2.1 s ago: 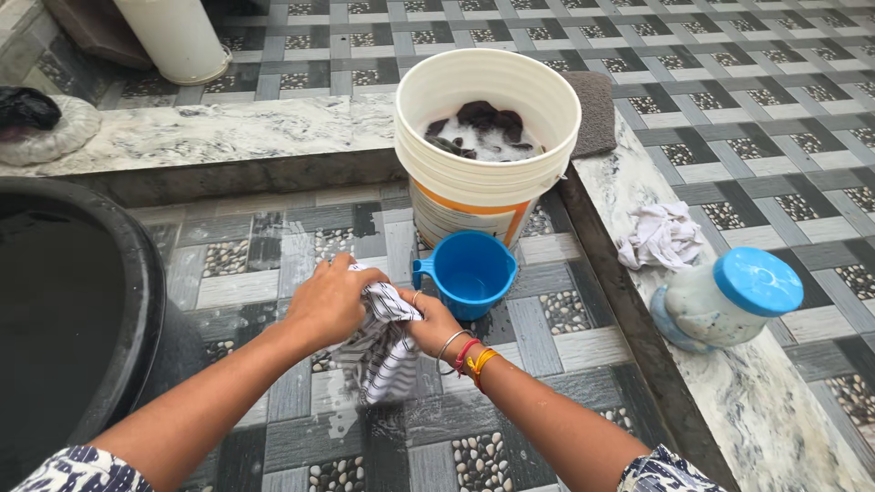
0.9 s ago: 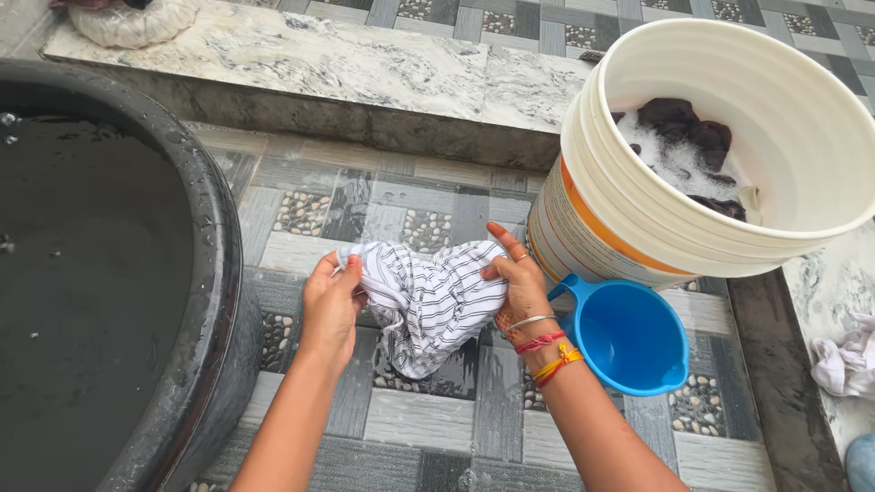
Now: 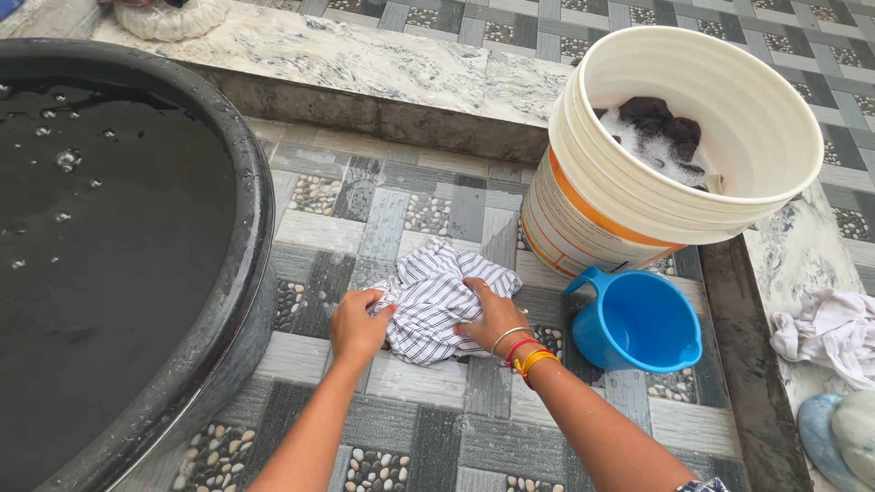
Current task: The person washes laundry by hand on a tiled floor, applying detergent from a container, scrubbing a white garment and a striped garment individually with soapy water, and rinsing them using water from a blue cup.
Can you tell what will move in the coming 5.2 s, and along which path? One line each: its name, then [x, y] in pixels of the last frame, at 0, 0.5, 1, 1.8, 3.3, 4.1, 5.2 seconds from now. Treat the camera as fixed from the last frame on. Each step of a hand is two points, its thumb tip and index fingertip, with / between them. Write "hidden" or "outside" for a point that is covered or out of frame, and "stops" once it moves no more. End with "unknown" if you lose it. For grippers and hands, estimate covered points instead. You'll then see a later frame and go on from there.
white striped garment: [437, 301] [442, 283] [477, 293] [481, 287] [552, 284] [543, 260] [561, 260]
left hand: [392, 307]/[381, 295] [345, 279]/[360, 260] [442, 293]/[444, 284] [470, 303]/[469, 293] [566, 284]/[542, 264] [426, 341]/[427, 327] [481, 342]/[486, 308]
right hand: [459, 330]/[470, 284] [522, 270]/[534, 244] [459, 282]/[449, 270] [507, 248]/[492, 251] [648, 191]/[628, 189] [731, 134]/[711, 125] [764, 156]/[728, 139]

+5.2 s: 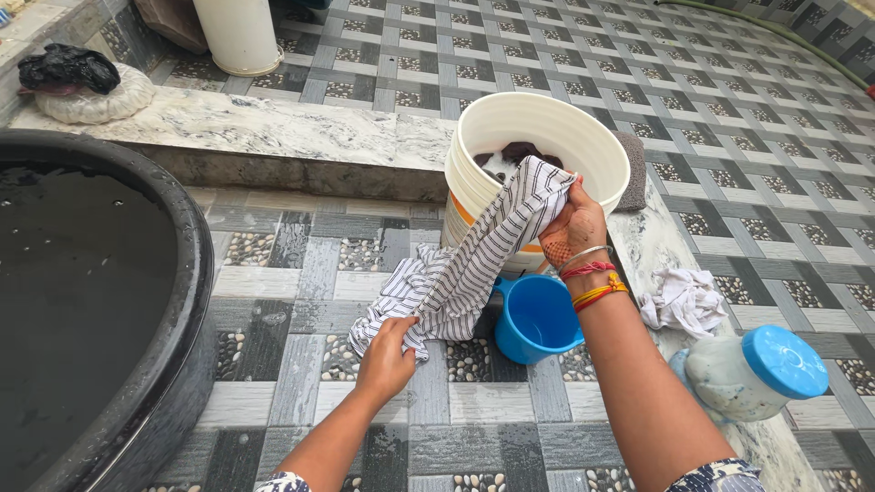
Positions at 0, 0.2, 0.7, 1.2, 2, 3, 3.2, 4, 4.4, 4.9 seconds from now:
white striped garment: [462, 271] [461, 271] [465, 265] [446, 275] [384, 325] [353, 270] [355, 285] [370, 305] stops
left hand: [411, 352]/[412, 323] [421, 355]/[409, 318] [419, 310]/[416, 312] [342, 293]/[353, 290] [351, 286]/[353, 284] [365, 251]/[350, 247] [360, 253]/[343, 263] [353, 271]/[353, 278] [357, 269]/[360, 276] [363, 278]/[356, 280]
right hand: [579, 177]/[556, 168] [578, 178]/[556, 168] [577, 181]/[557, 168] [572, 183]/[550, 172] [430, 287]/[445, 293] [376, 255]/[381, 253] [371, 274]/[374, 277] [366, 270]/[374, 274] [372, 281]/[373, 280] [368, 283]/[370, 282]

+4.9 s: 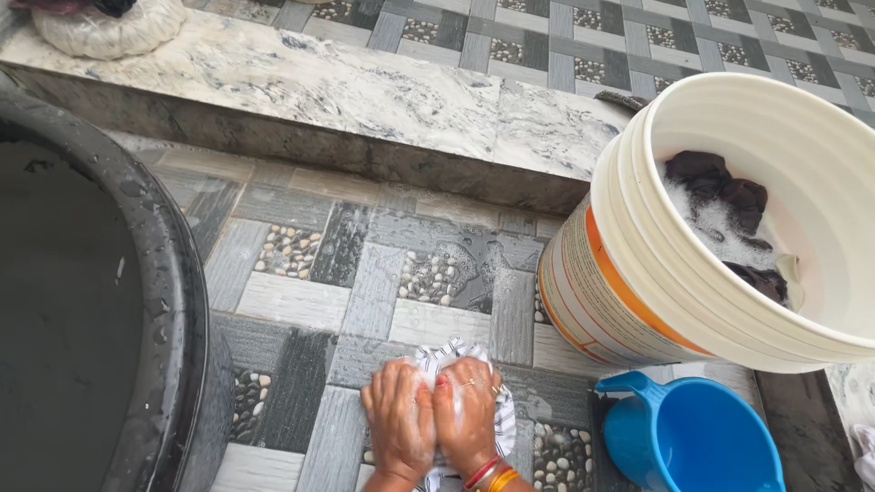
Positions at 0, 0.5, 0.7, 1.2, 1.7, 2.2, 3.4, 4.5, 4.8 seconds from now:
white striped garment: [444, 396] [444, 390] [438, 370] [425, 371] [426, 427] [423, 384] [439, 403] [436, 420] outside
left hand: [436, 347]/[423, 339] [427, 334]/[424, 331] [412, 306]/[410, 308] [428, 347]/[421, 339] [437, 351]/[429, 343] [431, 338]/[418, 330] [439, 365]/[428, 355] [443, 362]/[423, 361] [454, 482]/[440, 401]
right hand: [441, 350]/[443, 344] [446, 329]/[446, 328] [448, 297]/[449, 302] [451, 342]/[443, 348] [447, 336]/[441, 339] [444, 332]/[449, 326] [457, 344]/[458, 345] [441, 400]/[464, 371] outside/[484, 425]

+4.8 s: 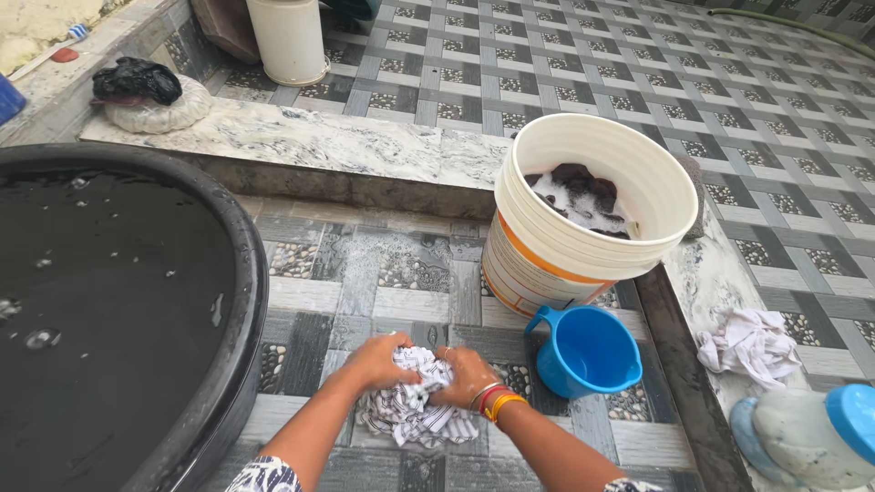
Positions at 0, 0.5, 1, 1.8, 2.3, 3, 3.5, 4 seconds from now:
white striped garment: [417, 396] [434, 334] [455, 330] [431, 336] [439, 350] [431, 312] [446, 328] [434, 345]
left hand: [422, 382]/[409, 337] [356, 261]/[362, 266] [433, 279]/[409, 245] [371, 232]/[374, 232] [455, 289]/[444, 285] [388, 210]/[395, 211] [397, 216]/[403, 218] [396, 415]/[401, 402]
right hand: [429, 398]/[441, 349] [500, 253]/[503, 262] [514, 275]/[503, 277] [504, 338]/[487, 324] [481, 298]/[458, 266] [507, 254]/[504, 262] [498, 236]/[495, 220] [426, 438]/[435, 420]

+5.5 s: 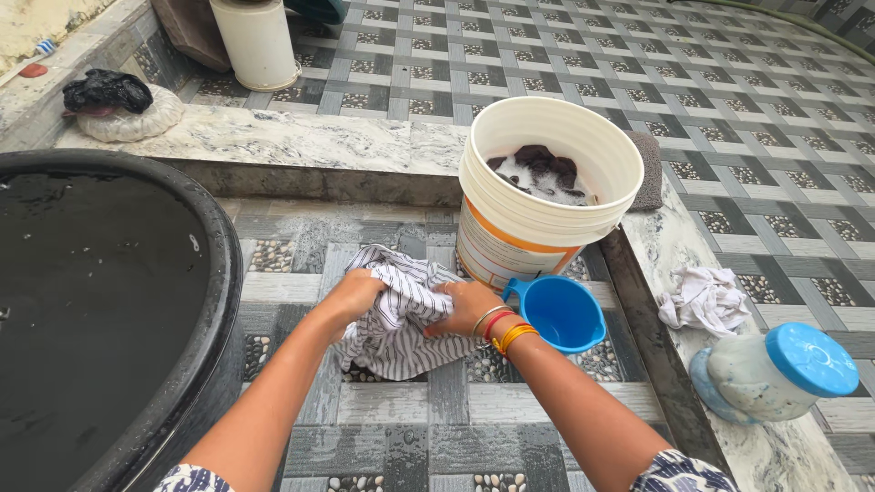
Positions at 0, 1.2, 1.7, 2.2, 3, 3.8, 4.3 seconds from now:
white striped garment: [403, 314] [417, 339] [410, 336] [405, 333] [432, 306] [437, 304] [423, 324]
left hand: [392, 285]/[401, 292] [397, 301]/[403, 306] [410, 282]/[401, 307] [392, 243]/[400, 255] [417, 292]/[413, 281] [421, 269]/[414, 272] [413, 249]/[435, 247]
right hand: [426, 324]/[439, 289] [436, 296]/[442, 288] [446, 272]/[442, 273] [423, 292]/[406, 289] [460, 276]/[455, 260] [479, 257]/[471, 253] [442, 260]/[455, 266]

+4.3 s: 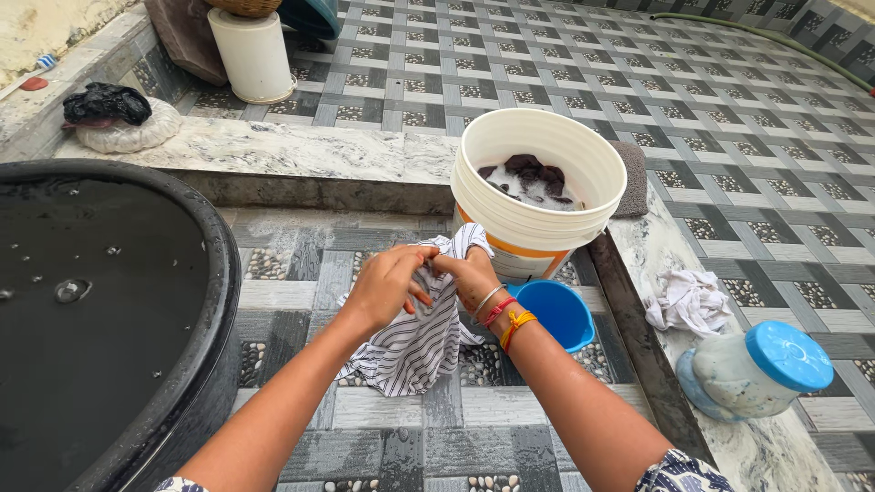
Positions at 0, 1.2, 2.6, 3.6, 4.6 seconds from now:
white striped garment: [417, 325] [410, 320] [412, 293] [402, 311] [397, 308]
left hand: [407, 251]/[428, 250] [432, 297]/[405, 277] [422, 301]/[407, 291] [378, 273]/[393, 280] [375, 225]/[379, 225]
right hand: [436, 263]/[449, 269] [435, 209]/[428, 218] [449, 200]/[430, 219] [430, 228]/[427, 219] [418, 296]/[439, 293]

